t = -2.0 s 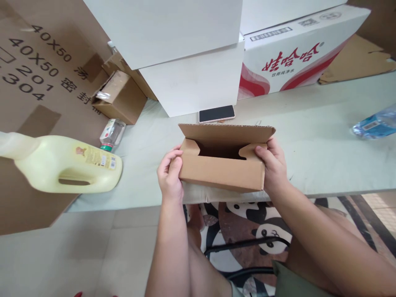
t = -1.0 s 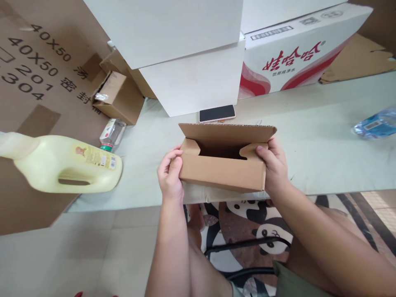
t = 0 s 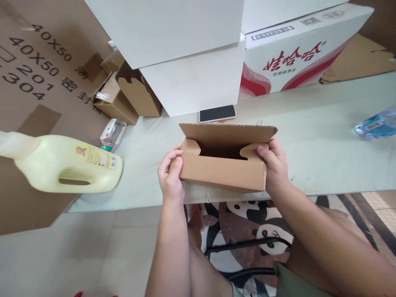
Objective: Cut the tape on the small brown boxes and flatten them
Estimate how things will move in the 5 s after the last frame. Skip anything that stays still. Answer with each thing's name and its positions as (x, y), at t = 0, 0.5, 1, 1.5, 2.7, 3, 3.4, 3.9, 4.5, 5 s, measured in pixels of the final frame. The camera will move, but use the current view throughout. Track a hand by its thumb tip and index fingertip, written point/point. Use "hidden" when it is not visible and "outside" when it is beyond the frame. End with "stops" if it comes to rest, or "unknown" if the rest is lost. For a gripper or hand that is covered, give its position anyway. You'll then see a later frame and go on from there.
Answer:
small brown cardboard box: (225, 161) (225, 161) (204, 143) (204, 130) (206, 143) (206, 143) (207, 144) (203, 147) (204, 144) (198, 151)
left hand: (181, 156)/(182, 155) (181, 157)/(182, 155) (157, 155)/(159, 154) (166, 153)/(168, 160) (178, 153)/(179, 153) (179, 153)/(179, 154) (179, 153)/(179, 154) (171, 155)/(174, 153) (169, 155)/(176, 151) (161, 159)/(167, 155)
right hand: (256, 146)/(255, 140) (256, 146)/(255, 140) (247, 150)/(240, 151) (250, 157)/(239, 157) (238, 160)/(235, 152) (238, 159)/(235, 151) (238, 160)/(236, 150) (238, 160)/(239, 152) (240, 154)/(234, 142) (236, 161)/(231, 145)

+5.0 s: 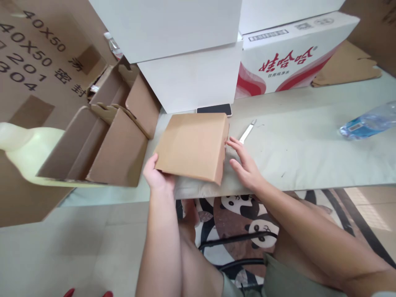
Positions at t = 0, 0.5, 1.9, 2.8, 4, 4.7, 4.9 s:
white utility knife: (246, 133) (245, 143) (264, 146) (264, 148) (264, 151) (262, 154) (261, 154)
right hand: (230, 157)/(226, 142) (243, 148)/(236, 143) (260, 143)/(259, 143) (256, 145)/(260, 147) (252, 150)/(256, 150) (251, 152)/(251, 154) (251, 152)/(249, 153)

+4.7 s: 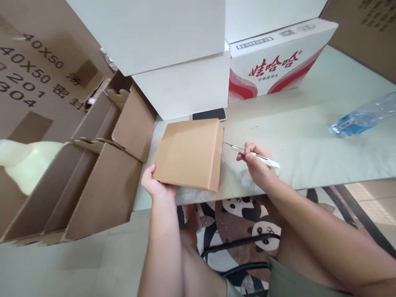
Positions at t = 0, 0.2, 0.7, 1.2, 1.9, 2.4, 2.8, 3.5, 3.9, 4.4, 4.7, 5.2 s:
white utility knife: (255, 156) (255, 156) (239, 176) (236, 176) stops
right hand: (245, 155)/(245, 157) (245, 155)/(243, 156) (224, 174)/(223, 174) (224, 170)/(221, 166) (227, 167)/(224, 169) (229, 167)/(227, 170) (229, 168)/(227, 171) (229, 168)/(227, 171) (228, 169)/(226, 171) stops

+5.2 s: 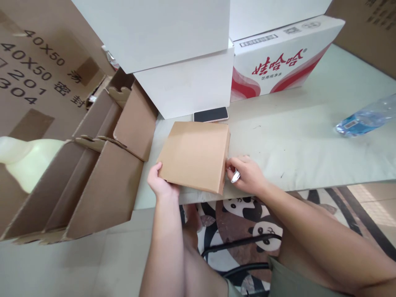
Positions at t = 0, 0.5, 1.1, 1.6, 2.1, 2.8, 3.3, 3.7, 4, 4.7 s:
white utility knife: (236, 175) (234, 176) (234, 176) (233, 177) (233, 177) (232, 179) (233, 178) (233, 178) (233, 177) (273, 157)
right hand: (229, 170)/(230, 171) (229, 173)/(230, 172) (229, 173)/(230, 172) (229, 174)/(230, 172) (229, 175)/(231, 172) (232, 177)/(230, 172) (232, 177)/(230, 172) (232, 177)/(230, 172) (232, 178)/(230, 171) (267, 148)/(266, 151)

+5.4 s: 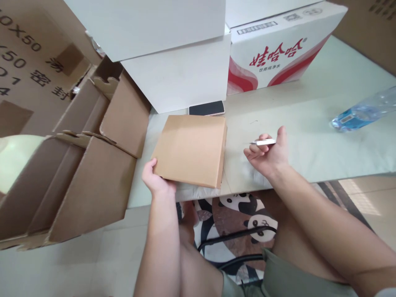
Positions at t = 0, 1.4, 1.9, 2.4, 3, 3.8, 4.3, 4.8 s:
small brown cardboard box: (192, 150) (192, 152) (189, 146) (186, 140) (192, 141) (191, 144) stops
white utility knife: (263, 143) (237, 145) (238, 143) stops
right hand: (287, 120)/(264, 141) (241, 150)/(235, 141) (236, 151)/(234, 143) (231, 153)/(229, 145) (228, 155)/(222, 148) (225, 159)/(221, 155) stops

